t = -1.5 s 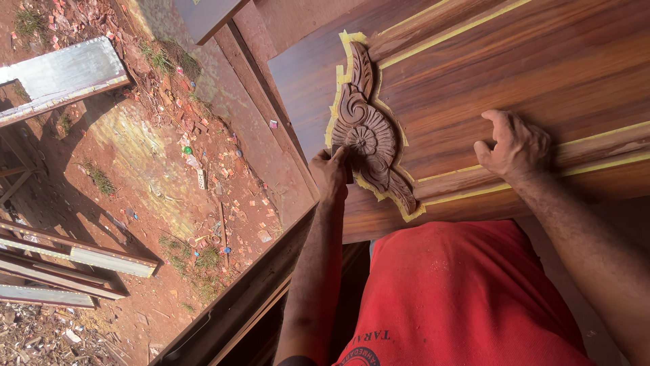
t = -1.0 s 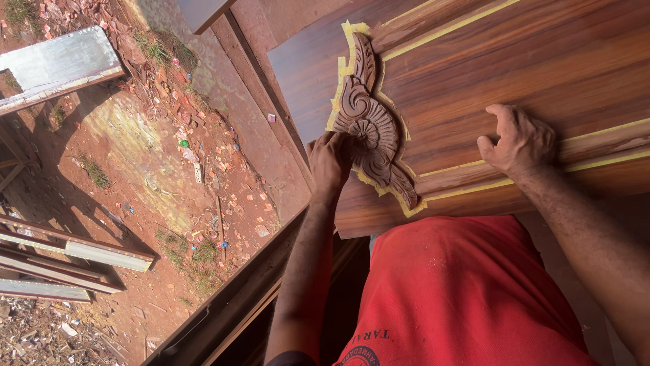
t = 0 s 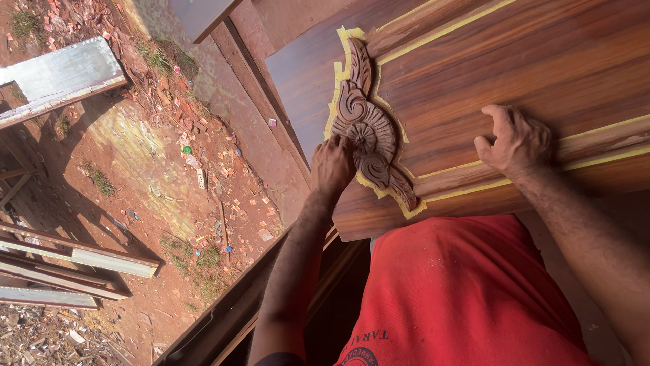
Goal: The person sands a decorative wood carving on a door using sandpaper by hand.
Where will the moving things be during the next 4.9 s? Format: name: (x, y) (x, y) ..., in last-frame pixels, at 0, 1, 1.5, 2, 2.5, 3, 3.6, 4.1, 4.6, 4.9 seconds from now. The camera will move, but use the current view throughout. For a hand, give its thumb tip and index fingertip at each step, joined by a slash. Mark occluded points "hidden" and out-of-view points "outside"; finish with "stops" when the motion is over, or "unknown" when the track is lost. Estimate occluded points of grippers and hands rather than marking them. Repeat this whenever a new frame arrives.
small dark brown piece of sandpaper: (350, 142) (363, 162) (369, 158) (362, 135) (373, 128) (382, 117) (380, 110) (357, 105) (378, 120) (365, 91)
left hand: (350, 147)/(345, 138) (367, 162)/(362, 164) (336, 171)/(341, 159) (313, 162)/(296, 145) (322, 158)/(307, 140) (322, 158)/(308, 141) (326, 158)/(312, 140) (323, 158)/(308, 141) stops
right hand: (483, 135)/(488, 107) (483, 129)/(485, 107) (379, 150)/(375, 146) (360, 140)/(367, 138) (371, 133)/(374, 133) (379, 121)/(383, 120) (383, 113)/(385, 114) (356, 107)/(356, 106) (373, 116)/(377, 118) (364, 95)/(368, 93)

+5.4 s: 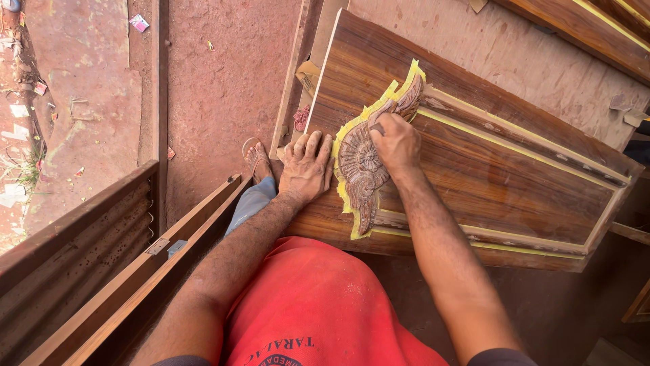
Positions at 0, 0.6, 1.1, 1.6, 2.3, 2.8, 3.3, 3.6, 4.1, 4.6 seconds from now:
small dark brown piece of sandpaper: (377, 129) (386, 125) (410, 125) (357, 140) (370, 135) (358, 110) (361, 168) (380, 103) (371, 125) (377, 114)
left hand: (333, 160)/(330, 135) (331, 157)/(328, 132) (330, 158)/(327, 136) (359, 146)/(358, 135) (355, 143)/(372, 130) (354, 116)/(359, 111) (359, 176)/(360, 163) (337, 170)/(332, 138) stops
right hand: (376, 130)/(381, 126) (396, 133)/(393, 135) (410, 127)/(413, 121) (383, 183)/(399, 157) (410, 198)/(429, 184) (403, 197)/(419, 184) (370, 183)/(372, 163) (391, 128)/(380, 107) (386, 149)/(366, 132) (393, 145)/(370, 132)

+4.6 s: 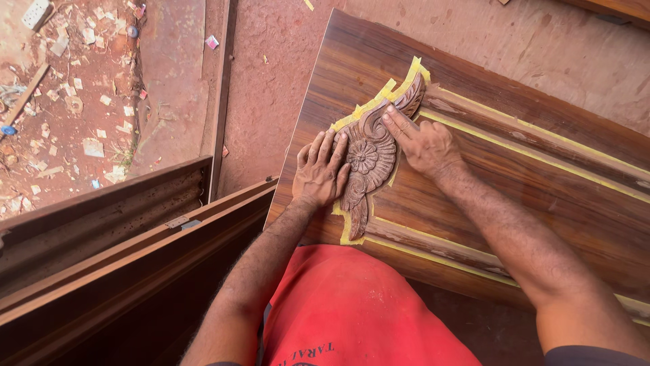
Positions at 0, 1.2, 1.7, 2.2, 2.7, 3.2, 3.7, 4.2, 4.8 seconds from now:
small dark brown piece of sandpaper: (388, 110) (372, 122) (366, 136) (364, 125) (379, 99) (357, 152) (384, 126) (404, 138) (379, 126)
left hand: (347, 167)/(343, 136) (347, 169)/(343, 138) (347, 169)/(343, 138) (346, 168)/(343, 138) (344, 168)/(341, 138) (345, 170)/(338, 148) (391, 128)/(380, 126) (397, 136)/(405, 130) (383, 131)/(368, 129)
right hand: (408, 142)/(382, 129) (406, 138)/(376, 121) (396, 146)/(369, 132) (391, 143)/(363, 129) (401, 130)/(371, 108) (374, 178)/(363, 141) (435, 211)/(468, 188) (428, 216)/(462, 190) (427, 212)/(458, 190)

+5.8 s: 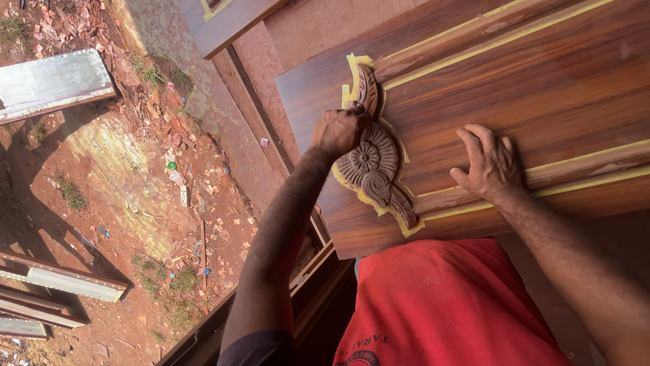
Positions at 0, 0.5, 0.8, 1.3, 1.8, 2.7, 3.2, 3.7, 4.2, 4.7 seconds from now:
small dark brown piece of sandpaper: (364, 118) (352, 140) (350, 125) (337, 136) (343, 131) (356, 126) (360, 139) (362, 127) (359, 124) (356, 124)
left hand: (363, 121)/(371, 119) (361, 141)/(356, 139) (359, 127)/(353, 134) (341, 137)/(339, 143) (352, 128)/(350, 133) (370, 125)/(361, 123) (369, 140)/(361, 140) (352, 146)/(361, 131) (352, 141)/(371, 131) (353, 135)/(366, 126)

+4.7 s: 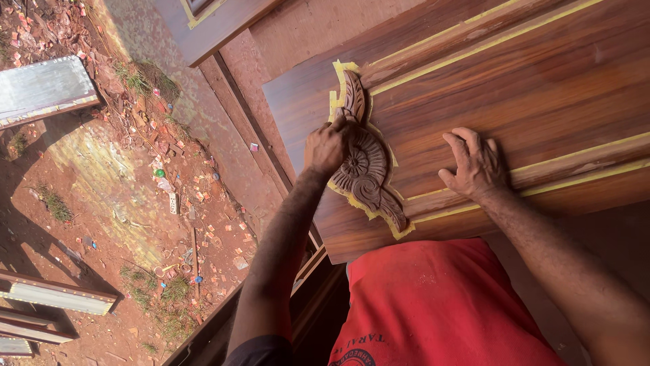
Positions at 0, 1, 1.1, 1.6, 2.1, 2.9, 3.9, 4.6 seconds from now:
small dark brown piece of sandpaper: (345, 123) (315, 194) (301, 195) (306, 165) (316, 165) (332, 167) (336, 92) (341, 86)
left hand: (342, 134)/(355, 125) (321, 197)/(319, 203) (307, 196)/(306, 207) (308, 162)/(306, 161) (291, 83)/(289, 77) (335, 162)/(340, 156) (312, 163)/(304, 155) (316, 157)/(310, 151)
right hand: (445, 172)/(449, 134) (352, 208)/(318, 171) (352, 196)/(314, 161) (369, 160)/(357, 139) (404, 179)/(398, 143) (422, 99)/(417, 74) (355, 97)/(333, 98) (362, 103)/(333, 79)

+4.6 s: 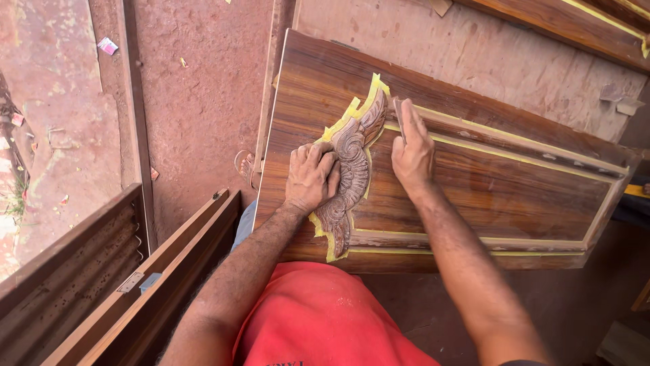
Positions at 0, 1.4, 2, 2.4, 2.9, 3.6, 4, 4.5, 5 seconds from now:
small dark brown piece of sandpaper: (398, 115) (360, 154) (380, 89) (386, 83) (384, 99) (381, 110) (381, 117) (380, 125) (380, 135)
left hand: (338, 165)/(335, 156) (373, 159)/(368, 162) (373, 98)/(373, 86) (388, 93)/(381, 85) (387, 110)/(375, 105) (386, 115)/(374, 107) (391, 66)/(401, 54) (377, 111)/(371, 85) (380, 156)/(375, 145)
right hand: (403, 139)/(405, 108) (356, 192)/(359, 173) (428, 191)/(444, 181) (421, 193)/(437, 182) (424, 191)/(440, 180) (425, 190)/(444, 179) (429, 195)/(449, 183) (425, 195)/(447, 182) (422, 200)/(439, 186)

